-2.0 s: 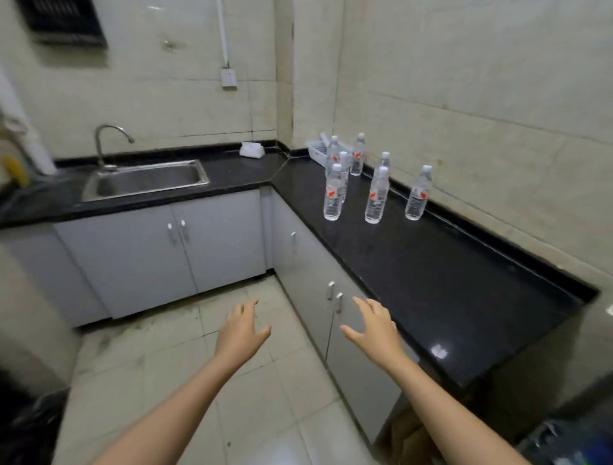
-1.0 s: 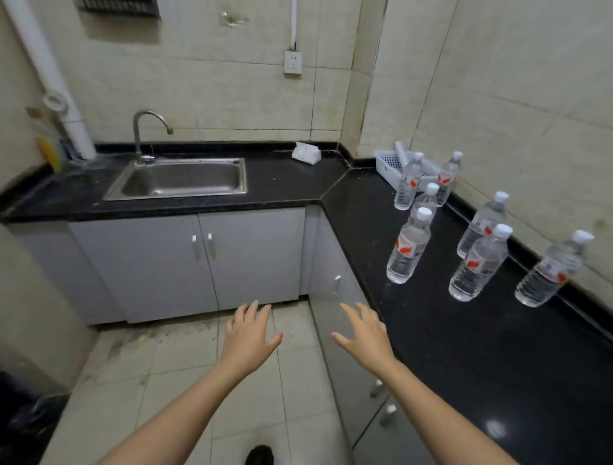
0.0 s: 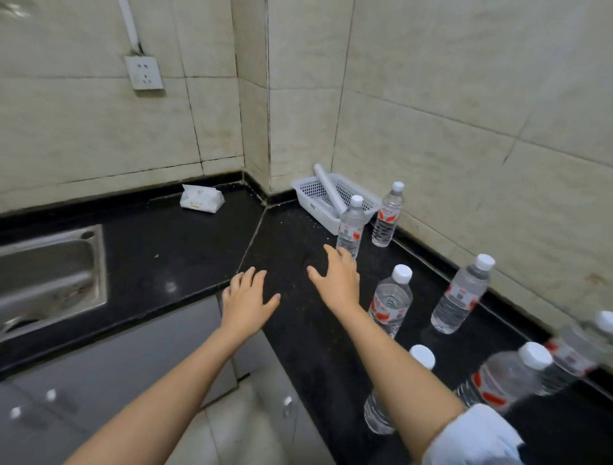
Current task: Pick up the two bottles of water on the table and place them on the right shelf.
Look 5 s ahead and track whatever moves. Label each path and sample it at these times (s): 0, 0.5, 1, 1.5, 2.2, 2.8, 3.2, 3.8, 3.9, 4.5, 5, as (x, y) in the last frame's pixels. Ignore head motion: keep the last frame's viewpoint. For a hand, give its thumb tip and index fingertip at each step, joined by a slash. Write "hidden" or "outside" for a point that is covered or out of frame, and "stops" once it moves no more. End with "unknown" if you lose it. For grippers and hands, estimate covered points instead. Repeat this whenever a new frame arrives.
clear water bottle with red label: (351, 228) (351, 228) (351, 228) (350, 226) (349, 226) (315, 219) (288, 249) (194, 450) outside outside hidden
clear water bottle with red label: (387, 216) (387, 216) (387, 216) (388, 213) (386, 233) (357, 254) (319, 311) outside outside hidden hidden
left hand: (277, 291)/(262, 267) (309, 232)/(305, 217) (356, 218)/(356, 199) (357, 222)/(364, 213) (351, 229)/(361, 212) (319, 215)/(327, 208) (283, 248)/(304, 240) outside/(221, 452) outside outside unknown
right hand: (310, 265)/(327, 242) (353, 223)/(374, 215) (383, 206)/(402, 197) (378, 196)/(404, 188) (374, 215)/(394, 210) (341, 231)/(370, 227) (299, 281)/(337, 280) outside outside unknown

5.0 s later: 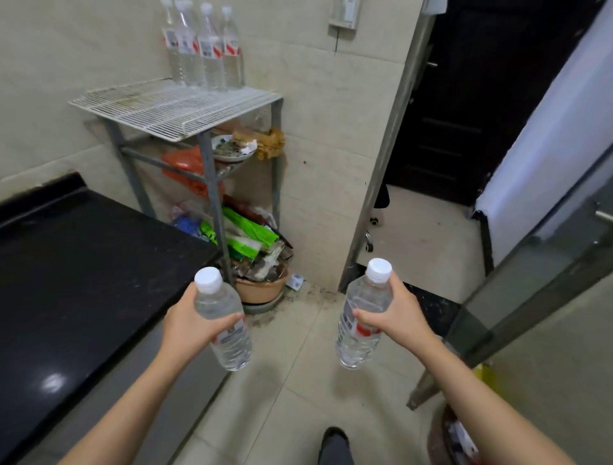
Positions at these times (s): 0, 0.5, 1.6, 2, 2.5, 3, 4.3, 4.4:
clear water bottle with red label: (222, 320) (275, 232) (247, 40) (236, 48) (234, 53) stops
clear water bottle with red label: (363, 314) (369, 200) (276, 40) (257, 47) (249, 48) (249, 49) hidden hidden
left hand: (246, 316)/(224, 291) (284, 227)/(270, 210) (254, 36)/(236, 23) (248, 36)/(221, 28) (245, 46)/(224, 24) (242, 55)/(218, 35) (255, 236)/(240, 247) (284, 280)/(271, 297)
right hand: (349, 314)/(364, 275) (360, 202)/(367, 177) (272, 34)/(278, 18) (251, 36)/(250, 19) (245, 39)/(238, 21) (253, 46)/(257, 32) (248, 183)/(231, 181) (264, 216)/(245, 214)

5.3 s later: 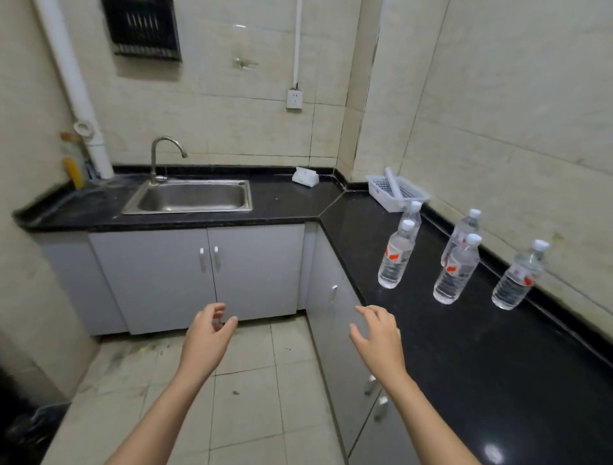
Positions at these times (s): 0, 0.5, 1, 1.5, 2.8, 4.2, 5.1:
clear water bottle with red label: (409, 222) (409, 222) (409, 222) (409, 222) (391, 229) (427, 437) hidden
clear water bottle with red label: (396, 255) (396, 255) (396, 255) (398, 253) (384, 248) outside hidden
left hand: (235, 316)/(226, 303) (243, 276)/(237, 272) (274, 234)/(272, 233) (357, 222)/(357, 221) (386, 237)/(402, 231) (402, 449)/outside unknown
right hand: (353, 323)/(357, 303) (348, 277)/(356, 266) (368, 268)/(389, 267) (381, 247)/(419, 249) (382, 242)/(398, 249) outside unknown

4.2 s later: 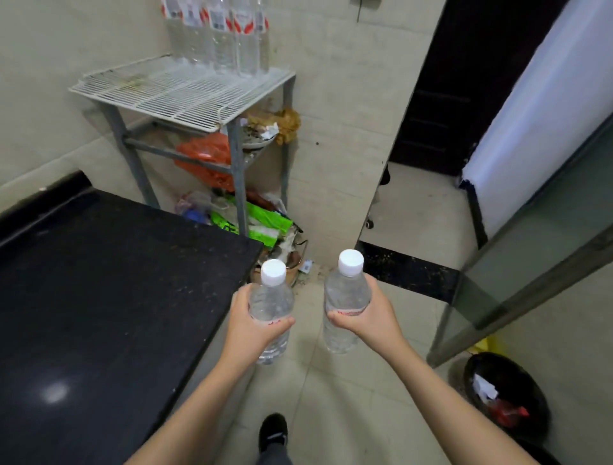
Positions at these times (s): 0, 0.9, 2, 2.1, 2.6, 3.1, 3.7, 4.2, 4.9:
clear water bottle with red label: (271, 312) (309, 112) (142, 9) (140, 9) (130, 15) stops
clear water bottle with red label: (346, 302) (348, 118) (176, 2) (173, 1) (159, 11) stops
left hand: (295, 322)/(270, 289) (329, 117)/(303, 100) (158, 4)/outside (156, 4)/outside (146, 8)/outside (143, 10)/outside (150, 33)/(108, 30) (173, 113)/(141, 131) outside
right hand: (326, 317)/(346, 276) (338, 128)/(346, 103) (163, 3)/outside (159, 1)/outside (145, 13)/outside (141, 15)/(150, 7) (172, 50)/(166, 42) (200, 93)/(168, 79) (281, 313)/(221, 311)

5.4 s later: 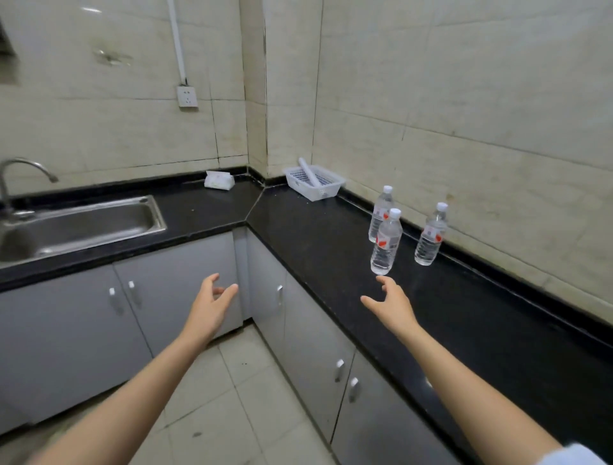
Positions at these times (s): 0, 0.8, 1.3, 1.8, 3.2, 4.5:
clear water bottle with red label: (380, 213) (380, 213) (380, 213) (379, 213) (438, 343) hidden
clear water bottle with red label: (386, 243) (386, 243) (386, 240) (384, 239) (422, 415) hidden
left hand: (235, 282)/(220, 270) (322, 216)/(316, 213) (355, 220)/(354, 215) (384, 216)/(383, 206) (427, 361)/(478, 369) outside
right hand: (361, 298)/(376, 278) (377, 242)/(401, 239) (376, 233)/(400, 231) (375, 237)/(396, 231) (414, 397)/(505, 464) unknown

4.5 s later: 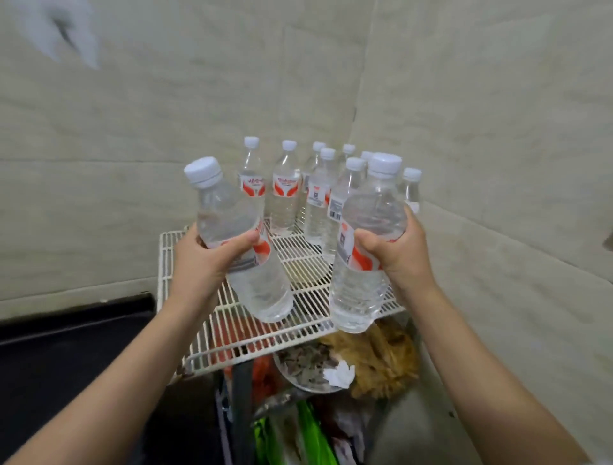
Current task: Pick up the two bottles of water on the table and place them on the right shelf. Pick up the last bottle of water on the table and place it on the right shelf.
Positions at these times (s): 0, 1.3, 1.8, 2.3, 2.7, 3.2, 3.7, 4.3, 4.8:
clear water bottle with red label: (239, 243) (270, 191) (276, 195) (276, 195) hidden hidden hidden hidden hidden
clear water bottle with red label: (367, 244) (301, 188) (309, 193) (309, 193) hidden hidden hidden hidden hidden
left hand: (263, 240)/(244, 212) (284, 198)/(262, 180) (280, 215)/(243, 191) (106, 278)/(60, 267) unknown
right hand: (341, 235)/(371, 198) (284, 187)/(304, 168) (291, 200)/(311, 184) (204, 234)/(205, 209) outside unknown

